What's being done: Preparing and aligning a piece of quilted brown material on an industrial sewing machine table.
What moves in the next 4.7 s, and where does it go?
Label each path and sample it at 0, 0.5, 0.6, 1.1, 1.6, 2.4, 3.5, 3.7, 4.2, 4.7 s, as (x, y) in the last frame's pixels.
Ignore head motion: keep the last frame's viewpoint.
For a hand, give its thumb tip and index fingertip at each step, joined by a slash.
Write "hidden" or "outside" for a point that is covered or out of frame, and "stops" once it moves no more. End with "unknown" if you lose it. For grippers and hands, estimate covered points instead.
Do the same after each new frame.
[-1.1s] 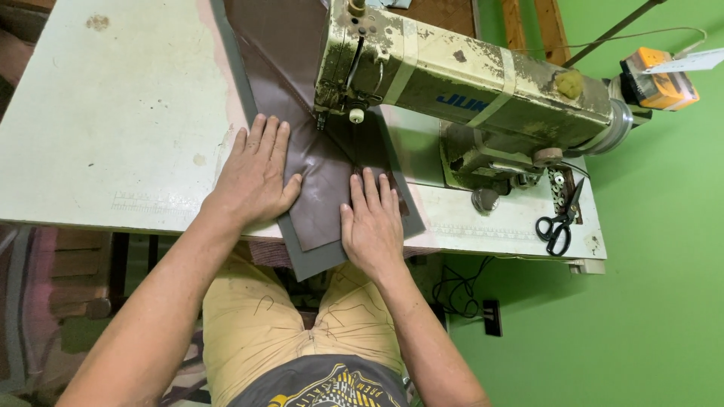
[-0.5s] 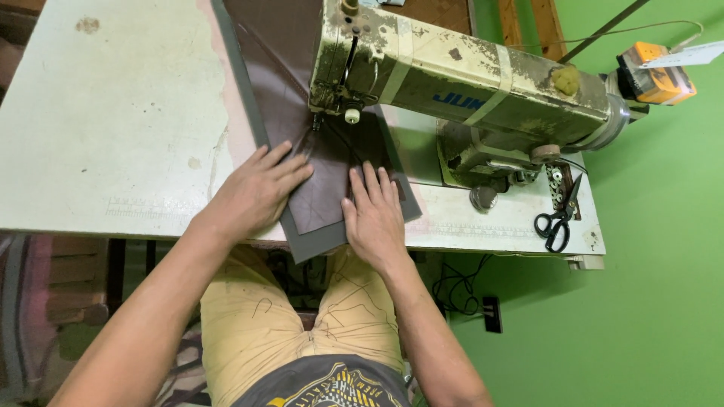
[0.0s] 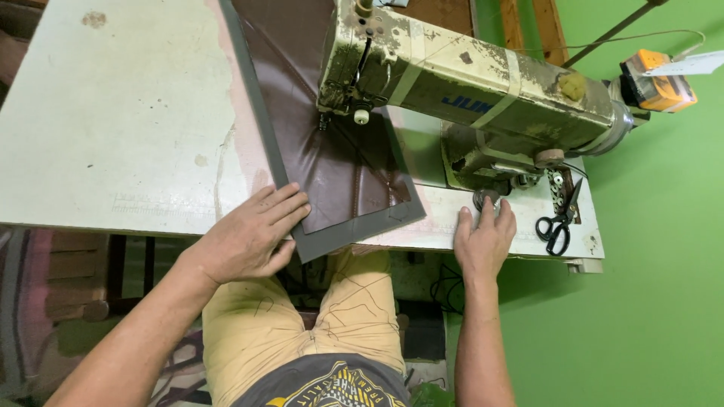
quilted brown panel with gray border: (305, 99) (307, 95) (308, 94) (304, 95) (305, 94) (303, 81) (300, 45) (302, 37) (302, 30) (304, 23)
left hand: (294, 245)/(309, 207) (294, 246)/(308, 222) (295, 245)/(305, 224) (295, 244)/(303, 229) (292, 243)/(303, 228) (302, 235)/(307, 224) (307, 171)/(309, 165) (307, 163)/(309, 158) (306, 137)/(314, 132) (298, 65)/(271, 51)
right hand: (465, 210)/(489, 198) (375, 187)/(365, 169) (352, 167)/(335, 148) (333, 183)/(319, 171) (332, 247)/(312, 230) (345, 215)/(348, 194) (343, 158)/(350, 142) (345, 144)/(350, 127) (351, 129)/(358, 124) (354, 122)/(359, 126)

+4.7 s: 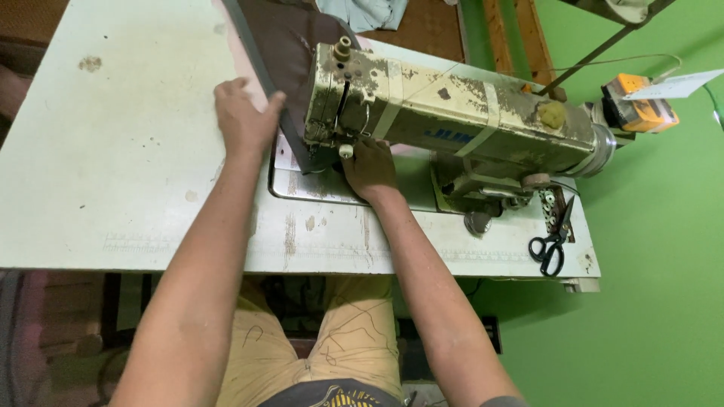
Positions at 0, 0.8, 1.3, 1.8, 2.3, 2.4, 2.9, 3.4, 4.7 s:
quilted brown panel with gray border: (290, 54) (256, 42) (132, 114) (127, 133) (132, 139) (131, 138) (128, 142) (118, 145) (118, 141)
left hand: (285, 94)/(258, 81) (260, 104)/(249, 100) (257, 153)/(233, 190) (293, 151)/(299, 128) (299, 146)/(299, 119) (298, 147)/(298, 118) (297, 147)/(297, 118) (292, 147)/(291, 117) (287, 144)/(284, 114)
right hand: (342, 147)/(348, 150) (355, 169)/(356, 158) (607, 189)/(598, 185) (602, 111)/(595, 123) (617, 129)/(599, 150) (614, 120)/(604, 139) (608, 140)/(594, 152) (610, 152)/(591, 161) (605, 160)/(586, 164)

